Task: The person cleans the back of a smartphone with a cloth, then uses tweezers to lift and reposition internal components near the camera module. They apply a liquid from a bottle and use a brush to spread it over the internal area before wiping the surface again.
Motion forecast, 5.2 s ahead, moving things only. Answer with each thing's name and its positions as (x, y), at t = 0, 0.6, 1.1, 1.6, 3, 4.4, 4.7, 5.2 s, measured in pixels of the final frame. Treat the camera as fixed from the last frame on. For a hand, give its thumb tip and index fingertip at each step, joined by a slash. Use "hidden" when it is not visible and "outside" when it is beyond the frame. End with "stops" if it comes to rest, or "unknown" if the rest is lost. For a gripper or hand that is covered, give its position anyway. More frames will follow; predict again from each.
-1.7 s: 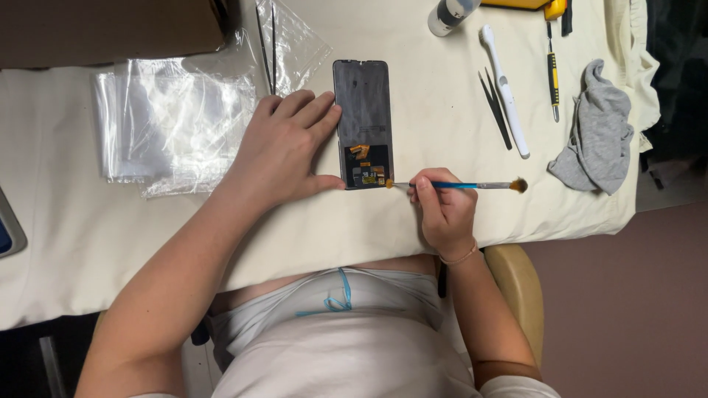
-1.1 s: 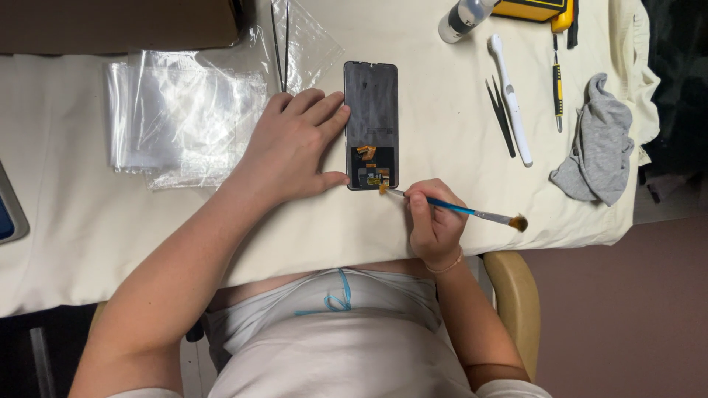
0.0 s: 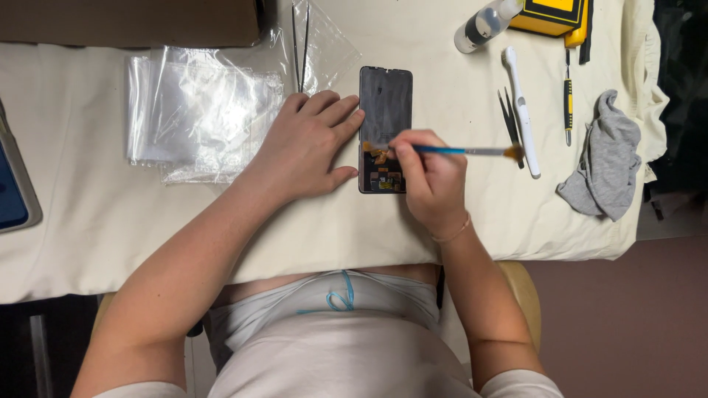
blue double-ended brush: (440, 150) (459, 125) (475, 163) (468, 195) (464, 204) (459, 85) (472, 119) (475, 122)
left hand: (353, 172)/(361, 114) (354, 172)/(363, 115) (354, 172)/(363, 115) (357, 171)/(364, 117) (356, 175)/(362, 117) (355, 172)/(360, 117) (363, 132)/(356, 132) (374, 125)/(379, 119)
right hand: (403, 140)/(391, 144) (429, 125)/(416, 134) (442, 157)/(430, 166) (439, 187)/(428, 194) (434, 190)/(421, 196) (434, 109)/(454, 130) (442, 130)/(467, 109) (409, 143)/(399, 133)

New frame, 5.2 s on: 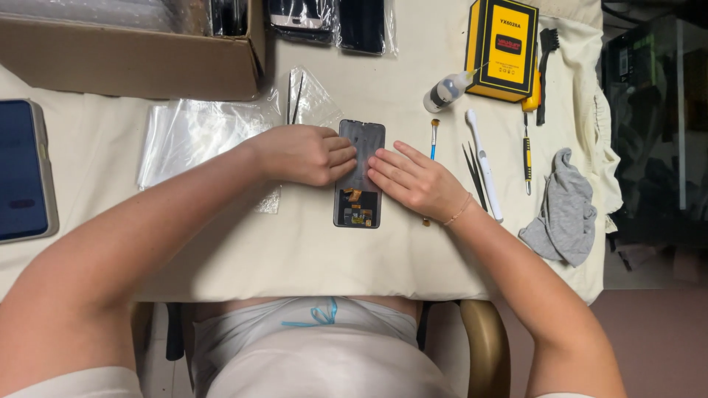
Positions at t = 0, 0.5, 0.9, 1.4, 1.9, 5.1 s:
black smartphone screen panel: (360, 175) (359, 174) (384, 142) (361, 171) (359, 167) hidden
left hand: (347, 165)/(351, 160) (344, 170)/(342, 161) (345, 156)/(350, 155) (333, 173)/(315, 184) (254, 276)/(256, 245) outside
right hand: (375, 182)/(367, 172) (380, 183)/(367, 172) (415, 156)/(404, 153) (390, 171)/(388, 169) (417, 255)/(415, 259) outside

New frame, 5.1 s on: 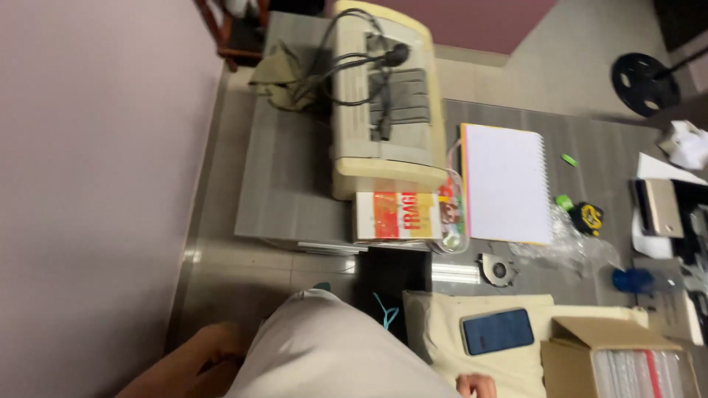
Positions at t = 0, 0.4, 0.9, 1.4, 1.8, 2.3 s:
left hand: (253, 350)/(243, 346) (243, 356)/(235, 355) (184, 319)/(184, 317) (129, 118)/(132, 79) (188, 50)/(199, 41) outside
right hand: (457, 354)/(453, 367) (390, 227)/(388, 223) (245, 191)/(243, 156) (171, 122)/(188, 96) (214, 52)/(224, 44) outside

